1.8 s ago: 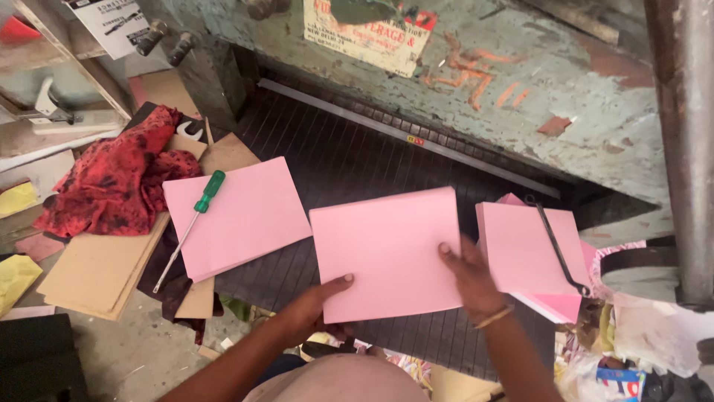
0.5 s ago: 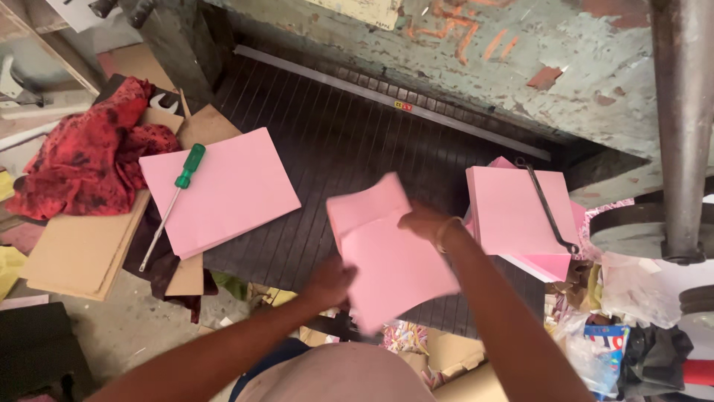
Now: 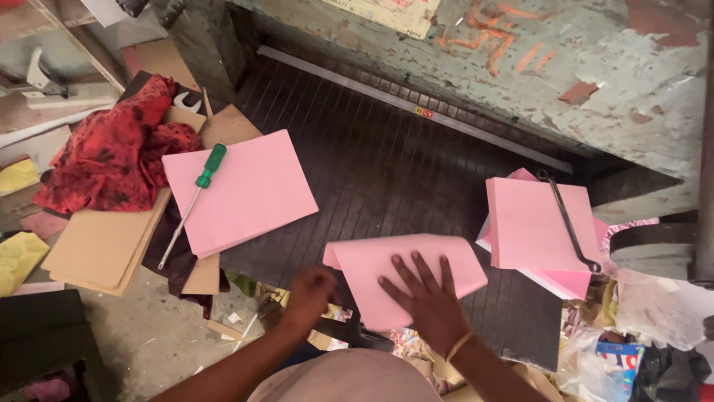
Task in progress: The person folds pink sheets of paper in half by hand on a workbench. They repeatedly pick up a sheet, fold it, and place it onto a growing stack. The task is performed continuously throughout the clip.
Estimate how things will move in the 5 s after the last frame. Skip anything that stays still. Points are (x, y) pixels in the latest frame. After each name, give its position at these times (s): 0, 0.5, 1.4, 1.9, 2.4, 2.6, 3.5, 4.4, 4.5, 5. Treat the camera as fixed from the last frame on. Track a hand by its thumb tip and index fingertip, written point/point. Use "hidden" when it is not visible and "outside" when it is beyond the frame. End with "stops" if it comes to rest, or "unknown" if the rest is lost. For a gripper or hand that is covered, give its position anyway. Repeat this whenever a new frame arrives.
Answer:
wide stack of light pink paper: (404, 277) (409, 290) (392, 235) (387, 227) (416, 205) (414, 215) (416, 202) (404, 259) (395, 253) (397, 252)
left hand: (334, 278)/(336, 280) (392, 231)/(392, 192) (387, 163)/(390, 128) (400, 146)/(405, 122) (360, 206)/(363, 193) (366, 214)/(363, 193) (339, 253)/(377, 263) (360, 261)/(353, 256) (354, 255)/(359, 265) (380, 287)/(383, 292)
right hand: (418, 301)/(380, 274) (410, 328)/(381, 292) (381, 216)/(377, 191) (376, 179)/(380, 167) (459, 225)/(459, 199) (451, 235)/(462, 201) (452, 217)/(446, 209) (425, 237)/(426, 232) (425, 241)/(429, 230) (396, 268)/(374, 241)

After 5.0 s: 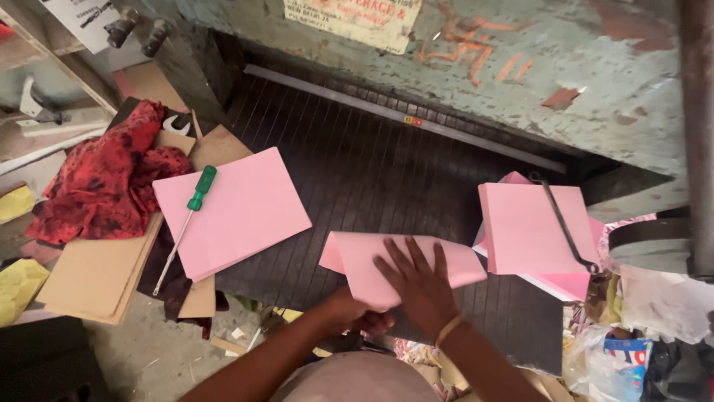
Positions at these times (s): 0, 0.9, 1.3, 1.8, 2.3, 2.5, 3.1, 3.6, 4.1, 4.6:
wide stack of light pink paper: (402, 266) (399, 239) (392, 211) (387, 231) (415, 215) (421, 241) (421, 242) (389, 250) (324, 197) (231, 217)
left hand: (386, 301)/(389, 306) (406, 212)/(409, 175) (400, 177)/(403, 143) (399, 162)/(403, 148) (371, 235)/(365, 221) (364, 239)/(357, 201) (364, 244)/(350, 227) (298, 238)/(280, 223) (193, 225)/(187, 229) (192, 237)/(187, 236)
right hand: (401, 282)/(378, 255) (404, 288)/(382, 252) (394, 241)/(384, 212) (391, 210)/(392, 203) (461, 245)/(462, 219) (454, 244)/(483, 209) (454, 249)/(443, 235) (438, 268)/(438, 252) (400, 232)/(396, 215) (294, 203)/(293, 197)

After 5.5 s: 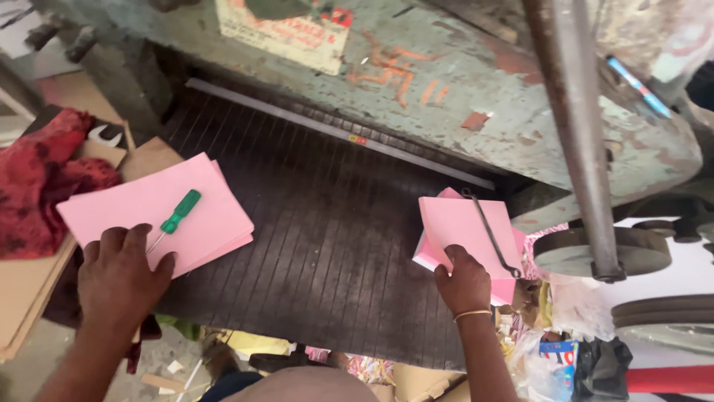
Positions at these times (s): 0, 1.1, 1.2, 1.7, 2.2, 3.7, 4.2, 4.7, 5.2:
narrow stack of light pink paper: (469, 237) (349, 276) (338, 281) (357, 285) (347, 277) (349, 263) (349, 283) (369, 230) (346, 257)
left hand: (167, 257)/(146, 230) (298, 295)/(303, 277) (285, 298)/(291, 279) (311, 294)/(312, 281) (318, 270)/(303, 252) (319, 256)/(303, 246) (308, 289)/(276, 230) (315, 253)/(305, 223) (315, 248)/(305, 235)
right hand: (439, 266)/(447, 250) (474, 272)/(485, 263) (428, 276)/(438, 265) (397, 289)/(390, 280) (378, 275)/(377, 281) (374, 267)/(378, 269) (390, 296)/(409, 259) (399, 265)/(405, 247) (378, 253)/(387, 256)

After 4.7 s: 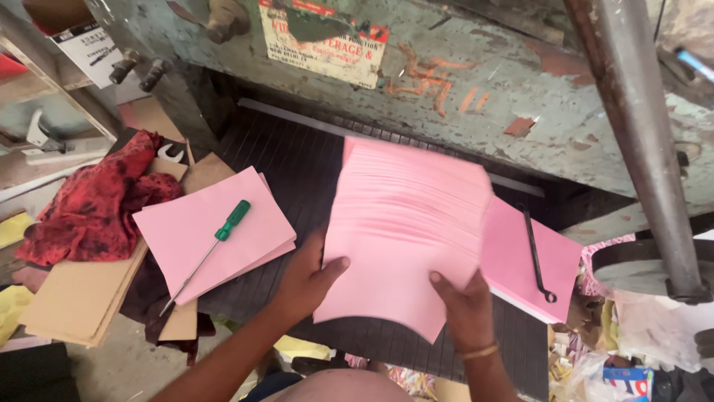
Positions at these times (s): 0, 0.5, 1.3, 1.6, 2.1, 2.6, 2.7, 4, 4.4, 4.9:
narrow stack of light pink paper: (402, 240) (380, 267) (374, 282) (357, 281) (377, 284) (373, 286) (370, 275) (390, 248) (409, 250) (388, 274)
left hand: (348, 262)/(340, 232) (349, 256)/(341, 244) (336, 292)/(346, 260) (323, 284)/(307, 245) (352, 295)/(347, 278) (346, 278)/(330, 244) (350, 269)/(336, 257) (345, 282)/(333, 245) (344, 292)/(340, 262) (350, 277)/(338, 255)
right hand: (435, 277)/(442, 257) (414, 264)/(425, 267) (406, 304)/(404, 243) (388, 294)/(387, 252) (395, 293)/(398, 286) (403, 287)/(404, 272) (394, 266)/(395, 269) (406, 294)/(419, 268) (416, 299)/(436, 270) (404, 281)/(405, 270)

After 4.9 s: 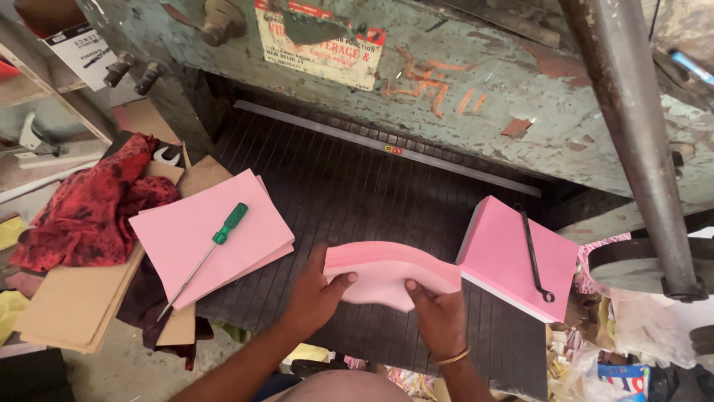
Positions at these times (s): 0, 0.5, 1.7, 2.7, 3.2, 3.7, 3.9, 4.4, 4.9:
narrow stack of light pink paper: (390, 275) (390, 271) (402, 294) (397, 316) (392, 308) (385, 284) (382, 281) (387, 289) (369, 266)
left hand: (352, 279)/(339, 257) (352, 283)/(345, 257) (368, 287)/(362, 282) (322, 262)/(323, 256) (370, 246)/(372, 210) (369, 216)/(377, 184) (371, 208)/(382, 178) (381, 198)/(384, 215) (352, 256)/(352, 254)
right hand: (407, 282)/(407, 271) (400, 288)/(406, 272) (402, 261)/(403, 253) (392, 339)/(359, 308) (394, 326)/(356, 295) (378, 276)/(369, 245) (371, 261)/(362, 235) (399, 258)/(386, 253) (402, 264)/(408, 250)

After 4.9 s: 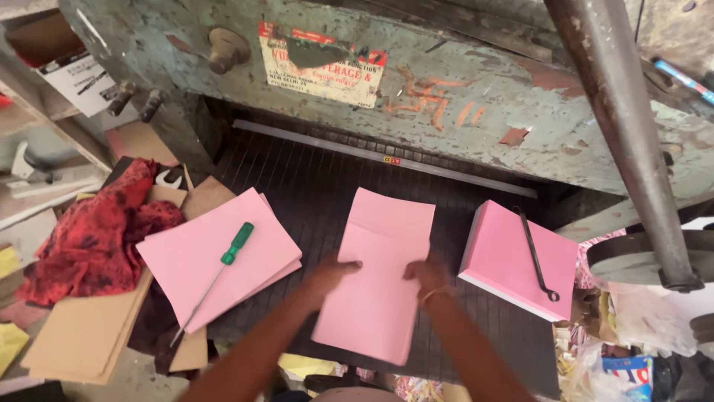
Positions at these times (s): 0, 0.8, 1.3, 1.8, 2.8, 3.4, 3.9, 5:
narrow stack of light pink paper: (376, 275) (352, 323) (351, 328) (353, 304) (372, 297) (431, 247) (412, 277) (402, 319)
left hand: (360, 266)/(359, 263) (358, 357)/(373, 325) (371, 368)/(384, 331) (372, 309)/(389, 274) (397, 273)/(405, 266) (379, 272)/(371, 253) (381, 278)/(363, 256) (361, 345)/(348, 346)
right hand: (408, 272)/(413, 258) (442, 267)/(441, 262) (384, 254)/(385, 220) (385, 231)/(386, 193) (409, 280)/(406, 244) (455, 285)/(459, 258) (446, 279)/(456, 262) (427, 283)/(422, 289)

